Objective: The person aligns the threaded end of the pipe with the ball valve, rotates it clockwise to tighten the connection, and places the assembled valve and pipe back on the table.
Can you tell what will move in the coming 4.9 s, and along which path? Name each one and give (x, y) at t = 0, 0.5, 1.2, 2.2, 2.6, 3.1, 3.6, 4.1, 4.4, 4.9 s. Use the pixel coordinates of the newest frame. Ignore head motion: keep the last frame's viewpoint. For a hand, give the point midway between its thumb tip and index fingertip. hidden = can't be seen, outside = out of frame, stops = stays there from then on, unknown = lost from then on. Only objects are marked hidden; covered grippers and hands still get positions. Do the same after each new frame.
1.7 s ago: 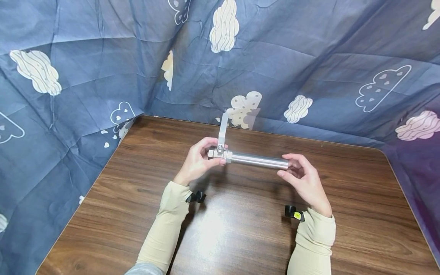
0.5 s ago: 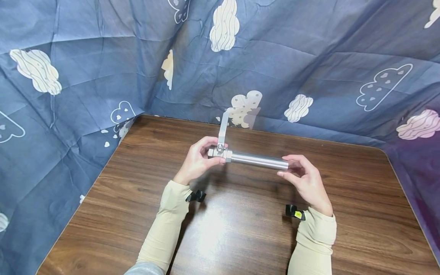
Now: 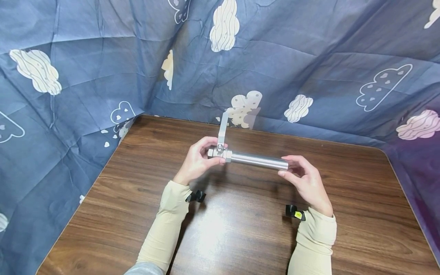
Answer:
left hand: (230, 152) (231, 153) (232, 154) (231, 153) (231, 153) (231, 153) (231, 153) (231, 153) (233, 155) (238, 161)

